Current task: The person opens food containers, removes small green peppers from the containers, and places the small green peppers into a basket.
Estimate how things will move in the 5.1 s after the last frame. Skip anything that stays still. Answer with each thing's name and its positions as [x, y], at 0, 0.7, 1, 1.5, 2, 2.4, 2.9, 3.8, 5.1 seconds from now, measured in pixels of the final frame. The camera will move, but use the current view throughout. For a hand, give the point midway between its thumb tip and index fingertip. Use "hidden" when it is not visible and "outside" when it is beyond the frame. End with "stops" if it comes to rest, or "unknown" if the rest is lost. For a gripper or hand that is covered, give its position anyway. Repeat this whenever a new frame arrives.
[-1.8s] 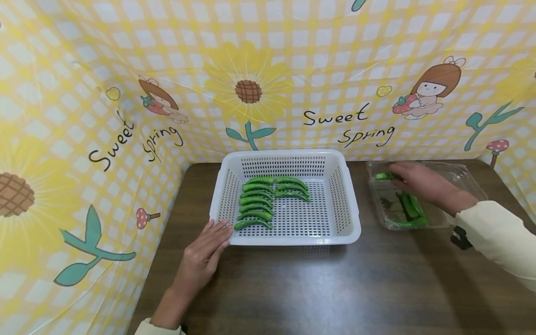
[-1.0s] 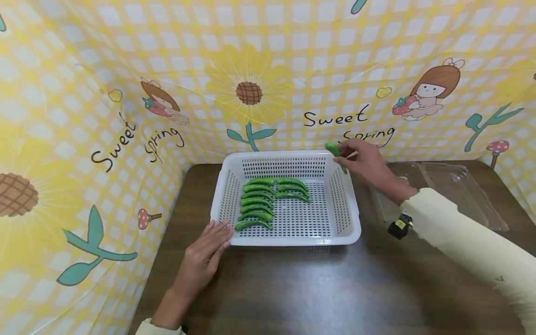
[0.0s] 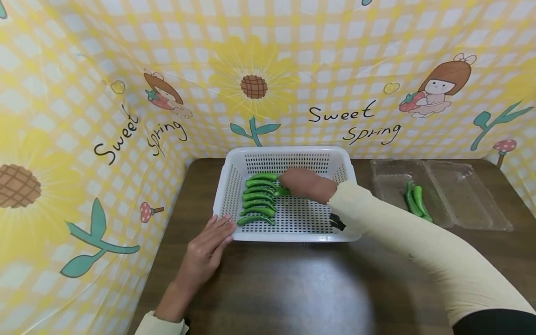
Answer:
small green pepper: [411, 202] [411, 202] [411, 202] [411, 202] [411, 206] [402, 205] [391, 172] [339, 152] [289, 197]
right hand: [279, 190] [281, 194] [298, 175] [380, 172] [392, 202] [387, 200] [377, 176] [324, 147] [277, 193]

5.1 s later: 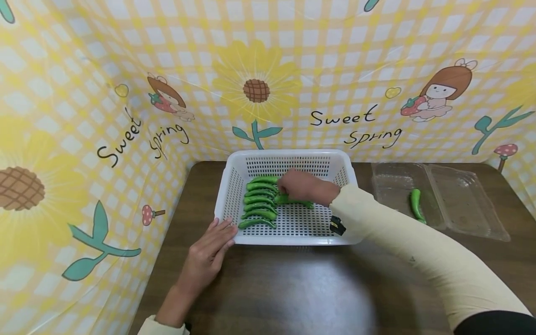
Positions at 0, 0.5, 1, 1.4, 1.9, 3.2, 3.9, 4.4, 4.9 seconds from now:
small green pepper: [416, 204] [416, 204] [416, 204] [416, 204] [415, 210] [348, 160] [300, 183] [291, 206] [295, 213]
right hand: [279, 196] [286, 204] [321, 172] [384, 182] [395, 201] [340, 167] [297, 182] [288, 207] [290, 214]

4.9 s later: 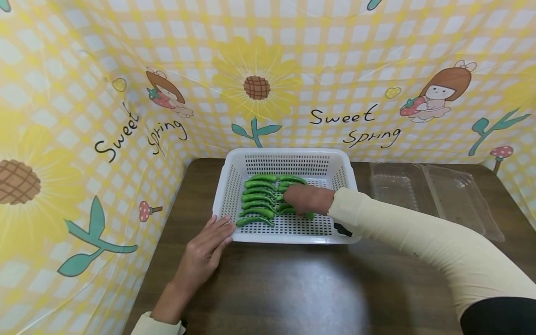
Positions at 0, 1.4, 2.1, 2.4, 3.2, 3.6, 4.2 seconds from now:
small green pepper: hidden [399, 219] [393, 213] [395, 196] [345, 171] [307, 177] [298, 213]
right hand: [288, 213] [388, 215] [383, 213] [378, 196] [330, 171] [294, 178] [283, 208]

